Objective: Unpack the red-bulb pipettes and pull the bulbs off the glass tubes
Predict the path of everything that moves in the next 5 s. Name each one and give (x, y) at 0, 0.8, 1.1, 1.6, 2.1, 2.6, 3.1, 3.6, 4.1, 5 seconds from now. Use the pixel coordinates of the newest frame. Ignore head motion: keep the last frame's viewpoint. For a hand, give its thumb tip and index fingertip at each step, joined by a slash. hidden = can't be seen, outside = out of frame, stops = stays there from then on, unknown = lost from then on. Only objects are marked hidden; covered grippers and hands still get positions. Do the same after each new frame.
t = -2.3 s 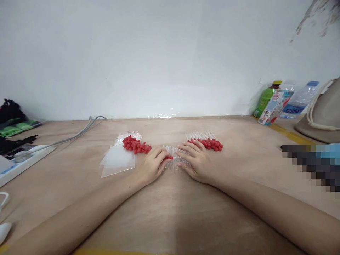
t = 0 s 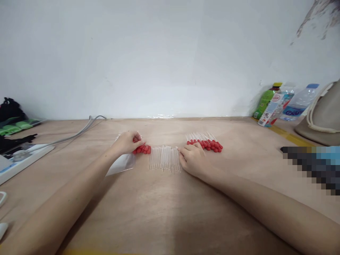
red rubber bulb: hidden hidden (183, 140) (183, 138) (168, 159) (172, 163) (173, 166) (172, 169) (128, 126) (132, 132)
glass pipette tube: hidden hidden hidden (190, 135) (180, 158) (178, 163) (177, 166) (178, 169) (185, 148) (181, 150)
left hand: (144, 142)/(140, 141) (172, 143)/(169, 143) (193, 150)/(185, 145) (184, 140)/(180, 142) (162, 160)/(164, 158) (175, 164)/(175, 162) (174, 166)/(175, 166) (174, 170)/(173, 171) (129, 128)/(132, 127) (140, 130)/(140, 131)
right hand: (182, 153)/(181, 157) (181, 167)/(181, 160) (196, 164)/(196, 166) (196, 162)/(196, 165) (183, 159)/(180, 155) (179, 166)/(177, 160) (181, 169)/(176, 167) (186, 171)/(177, 169) (190, 152)/(185, 150) (182, 156)/(181, 153)

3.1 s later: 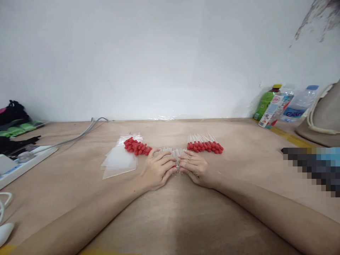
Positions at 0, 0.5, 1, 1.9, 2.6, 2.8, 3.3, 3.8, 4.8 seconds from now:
red rubber bulb: (175, 167) (174, 170) (130, 128) (134, 134) hidden hidden hidden hidden hidden
glass pipette tube: (178, 167) (179, 170) (187, 150) (182, 152) hidden hidden hidden hidden hidden
red rubber bulb: hidden hidden hidden hidden (190, 143) (188, 141) (169, 161) (174, 165) (132, 128)
glass pipette tube: hidden hidden hidden hidden hidden hidden (181, 158) (179, 165) (188, 149)
left hand: (176, 168)/(177, 168) (175, 171)/(175, 172) (131, 130)/(134, 128) (142, 132)/(141, 133) (192, 146)/(187, 148) (187, 140)/(184, 147) (164, 163)/(165, 160) (176, 165)/(178, 164) (133, 130)/(134, 128)
right hand: (182, 170)/(177, 168) (187, 173)/(178, 170) (191, 154)/(186, 151) (183, 158)/(182, 154) (193, 155)/(197, 164) (195, 153)/(194, 158) (184, 163)/(180, 152) (181, 169)/(176, 163) (193, 152)/(189, 151)

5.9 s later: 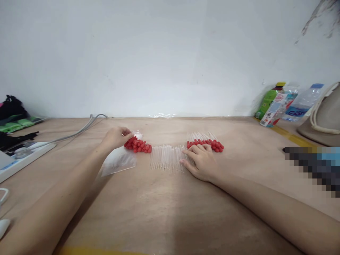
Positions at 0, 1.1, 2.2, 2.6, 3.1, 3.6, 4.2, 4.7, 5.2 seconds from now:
red rubber bulb: hidden (196, 137) (180, 167) (190, 160) (205, 154) hidden hidden hidden (212, 156)
glass pipette tube: hidden (190, 132) (176, 166) (167, 158) (154, 149) (153, 159) hidden hidden hidden
red rubber bulb: hidden hidden hidden hidden hidden hidden (203, 142) (189, 154) (185, 165)
glass pipette tube: hidden hidden hidden hidden hidden hidden hidden (175, 151) (178, 165)
left hand: (135, 135)/(132, 137) (161, 145)/(161, 142) (169, 168)/(177, 165) (160, 161)/(165, 159) (151, 152)/(156, 150) (161, 171)/(162, 158) (156, 166)/(161, 154) (162, 156)/(167, 146) (175, 166)/(177, 163)
right hand: (182, 160)/(183, 153) (199, 140)/(197, 139) (181, 167)/(179, 165) (191, 161)/(187, 159) (205, 155)/(204, 154) (207, 153)/(208, 155) (200, 141)/(202, 146) (195, 154)/(191, 152) (182, 168)/(180, 160)

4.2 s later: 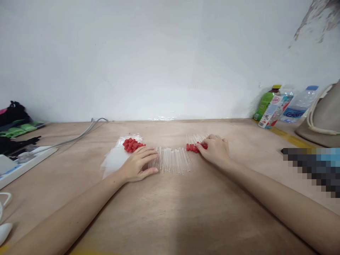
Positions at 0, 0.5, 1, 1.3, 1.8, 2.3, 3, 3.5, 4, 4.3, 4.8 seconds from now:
red rubber bulb: (202, 145) (189, 156) (185, 168) (182, 170) (205, 160) (215, 151) hidden hidden hidden hidden hidden
glass pipette tube: hidden (175, 154) (178, 167) (178, 170) (155, 156) (151, 148) (152, 160) hidden hidden hidden hidden
red rubber bulb: hidden hidden hidden hidden hidden hidden hidden (196, 140) (181, 163) (178, 166) (181, 171)
glass pipette tube: hidden hidden hidden hidden hidden hidden hidden (189, 135) (172, 163) (175, 166) (177, 171)
left hand: (156, 169)/(161, 156) (162, 159)/(167, 149) (174, 168)/(177, 165) (173, 171)/(176, 170) (152, 160)/(156, 159) (145, 154)/(150, 152) (158, 164)/(157, 155) (159, 163)/(159, 150) (168, 163)/(171, 162) (172, 167)/(175, 166) (173, 173)/(174, 173)
right hand: (199, 143)/(201, 149) (194, 157)/(190, 155) (181, 171)/(179, 162) (184, 171)/(181, 170) (205, 161)/(200, 160) (212, 152)/(213, 154) (196, 151)/(196, 149) (197, 142)/(195, 142) (186, 166)/(183, 162) (179, 169)/(176, 165) (186, 174)/(180, 172)

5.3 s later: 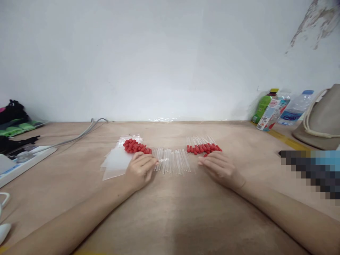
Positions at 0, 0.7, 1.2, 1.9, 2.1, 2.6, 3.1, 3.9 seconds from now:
red rubber bulb: (201, 162) (207, 156) hidden hidden hidden hidden hidden hidden
glass pipette tube: (164, 160) (155, 153) (152, 162) hidden hidden hidden hidden hidden
red rubber bulb: hidden hidden hidden (198, 140) (190, 157) (182, 168) (181, 173) (214, 147)
glass pipette tube: hidden hidden hidden (191, 134) (178, 154) (177, 168) (177, 173) (152, 150)
left hand: (159, 164)/(163, 164) (154, 159)/(159, 154) (159, 171)/(161, 157) (159, 163)/(163, 151) (163, 161)/(171, 150) (173, 169)/(178, 164) (175, 174)/(175, 174) (148, 154)/(154, 149)
right hand: (202, 166)/(197, 163) (205, 156)/(203, 158) (204, 153)/(203, 152) (202, 140)/(199, 143) (197, 157)/(192, 156) (181, 169)/(179, 165) (184, 174)/(181, 171) (212, 150)/(212, 147)

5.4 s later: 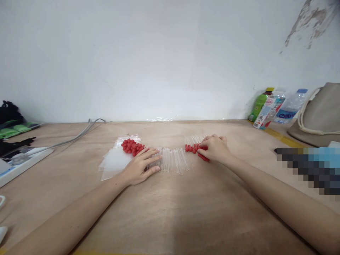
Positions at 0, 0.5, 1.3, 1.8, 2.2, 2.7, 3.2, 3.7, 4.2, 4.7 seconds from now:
red rubber bulb: hidden (200, 137) (181, 172) (177, 174) (181, 176) (199, 159) (208, 143) (210, 146) hidden hidden
glass pipette tube: hidden (190, 130) (177, 171) (175, 174) (176, 175) (155, 151) (150, 148) (150, 160) hidden hidden
left hand: (157, 168)/(162, 157) (158, 164)/(164, 152) (176, 172)/(178, 170) (175, 173)/(177, 174) (175, 175)/(177, 175) (151, 156)/(154, 153) (146, 153)/(150, 152) (157, 167)/(156, 154) (156, 171)/(160, 155) (156, 163)/(161, 149)
right hand: (199, 148)/(201, 152) (204, 141)/(200, 138) (178, 178)/(176, 166) (180, 174)/(179, 172) (185, 175)/(180, 173) (200, 161)/(195, 155) (210, 147)/(209, 143) (210, 147)/(210, 147) (201, 155)/(203, 155) (202, 147)/(203, 148)

